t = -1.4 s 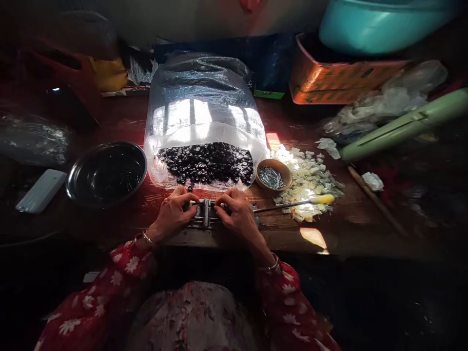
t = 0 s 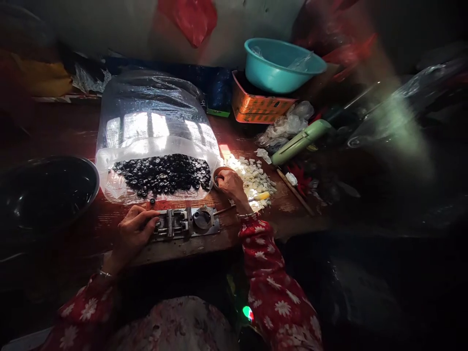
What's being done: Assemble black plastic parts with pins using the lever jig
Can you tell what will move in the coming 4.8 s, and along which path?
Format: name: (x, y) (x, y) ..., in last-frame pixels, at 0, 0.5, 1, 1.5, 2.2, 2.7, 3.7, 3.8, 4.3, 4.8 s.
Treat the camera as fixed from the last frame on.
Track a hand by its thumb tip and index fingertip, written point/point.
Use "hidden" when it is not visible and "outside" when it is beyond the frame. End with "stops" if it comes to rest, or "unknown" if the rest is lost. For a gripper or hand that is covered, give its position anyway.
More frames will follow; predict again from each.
jig lever with yellow handle: (233, 207) (233, 207) (233, 207) (233, 207) (233, 207) (233, 207) (235, 210) (238, 219) (240, 227) (241, 237)
thin metal pins: hidden (225, 178) (224, 182) (182, 216) (176, 221) (172, 223) hidden hidden hidden hidden
left hand: (155, 218)/(159, 214) (154, 218)/(158, 214) (156, 216)/(157, 213) (188, 221)/(183, 212) (170, 226)/(175, 224) (163, 229)/(168, 230) (156, 228)/(162, 222) (157, 226)/(158, 219) (180, 213)/(180, 219) (161, 222)/(165, 213)
right hand: (219, 180)/(216, 181) (226, 172)/(225, 176) (226, 180)/(227, 180) (187, 215)/(189, 213) (182, 220)/(181, 221) (178, 215)/(175, 218) (237, 210)/(237, 207) (239, 221)/(240, 217) (242, 226)/(241, 222) (241, 237)/(238, 233)

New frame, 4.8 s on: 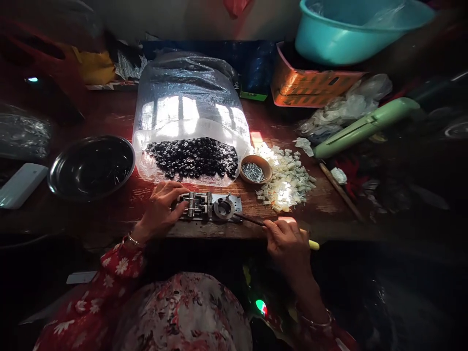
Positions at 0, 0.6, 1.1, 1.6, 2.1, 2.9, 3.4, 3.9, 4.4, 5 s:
jig lever with yellow handle: (266, 226) (248, 248) (234, 253) (221, 256) (239, 253) (273, 209) (272, 194) stops
small black plastic part: (178, 183) (178, 183) (178, 183) (178, 183) (178, 183) (178, 183) (175, 182) (175, 178) (179, 197) hidden
assembled black parts with pins: (195, 205) (195, 205) (195, 205) (195, 205) (189, 205) (111, 179) hidden hidden hidden hidden
left hand: (186, 200)/(190, 192) (188, 217)/(184, 191) (189, 218)/(184, 192) (189, 216)/(184, 192) (182, 209)/(187, 206) (124, 178)/(120, 176) (171, 182)/(171, 181) (175, 180)/(176, 179) (177, 202)/(182, 200) (181, 206)/(183, 205)
right hand: (265, 228)/(262, 224) (253, 260)/(243, 261) (236, 267)/(229, 269) (217, 269)/(210, 272) (240, 266)/(233, 264) (257, 211)/(249, 203) (228, 191)/(223, 191) (197, 171)/(195, 173) (205, 198)/(203, 199) (203, 207)/(204, 210)

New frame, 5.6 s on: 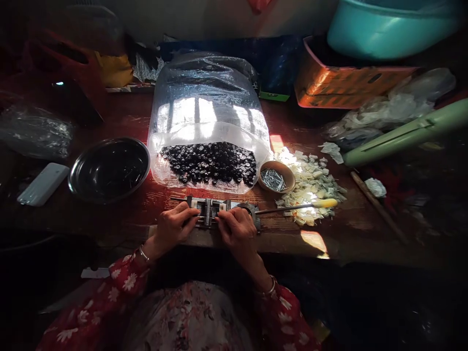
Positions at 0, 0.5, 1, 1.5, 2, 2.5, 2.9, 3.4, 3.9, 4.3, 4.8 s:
left hand: (198, 216)/(200, 213) (194, 216)/(197, 217) (191, 179)/(191, 177) (195, 173)/(198, 172) (192, 195)/(199, 191) (196, 205)/(201, 205) (195, 205)/(203, 205) (198, 205)/(198, 207) (197, 204)/(200, 205) stops
right hand: (220, 217)/(219, 217) (219, 215)/(218, 219) (215, 193)/(213, 192) (205, 173)/(204, 173) (227, 203)/(223, 202) (220, 207)/(217, 207) (220, 207)/(218, 208) (221, 207)/(219, 209) (221, 205)/(220, 206) (267, 175)/(263, 173) (275, 175)/(268, 177)

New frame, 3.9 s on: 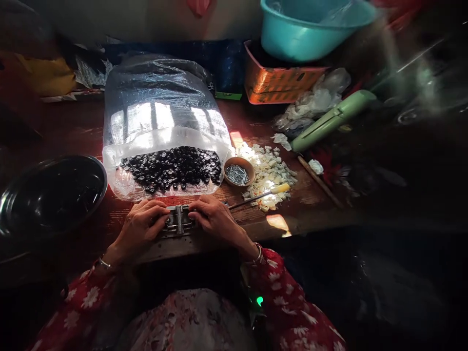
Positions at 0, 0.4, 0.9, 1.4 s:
right hand: (191, 212)/(190, 212) (231, 173)/(228, 171) (238, 172)/(233, 174) (245, 172)/(243, 174)

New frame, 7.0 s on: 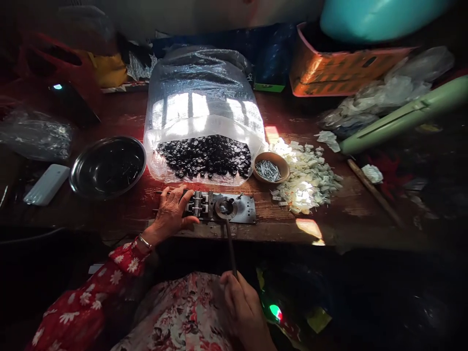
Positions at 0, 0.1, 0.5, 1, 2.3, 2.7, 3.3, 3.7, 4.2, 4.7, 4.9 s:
jig lever with yellow handle: hidden hidden (254, 256) (285, 213) (286, 197) stops
left hand: (200, 219)/(193, 192) (199, 217)/(193, 192) (192, 210)/(199, 207) (199, 208)/(198, 209) (174, 176)/(178, 173) (170, 183)/(173, 179) (189, 210)/(195, 209) (190, 208)/(194, 207) (193, 197)/(193, 197) (201, 176)/(202, 176) (199, 177)/(201, 176)

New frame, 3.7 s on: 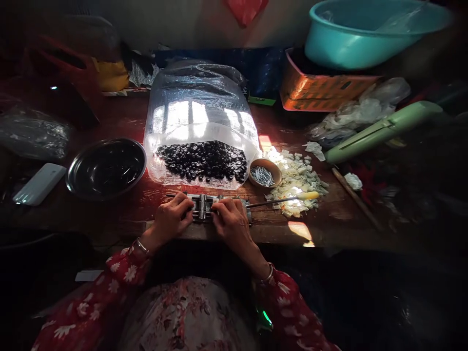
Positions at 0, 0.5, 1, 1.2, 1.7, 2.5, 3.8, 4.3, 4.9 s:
left hand: (189, 210)/(193, 209) (192, 198)/(192, 199) (199, 179)/(199, 179) (197, 180)/(199, 179) (196, 180)/(198, 181) (191, 199)/(193, 199) (189, 199)/(191, 197) stops
right hand: (214, 212)/(210, 211) (218, 203)/(214, 201) (209, 179)/(207, 181) (214, 181)/(213, 180) (213, 202)/(212, 202) (213, 200)/(211, 201) (261, 170)/(260, 170) (267, 168)/(261, 172) (271, 170)/(268, 172)

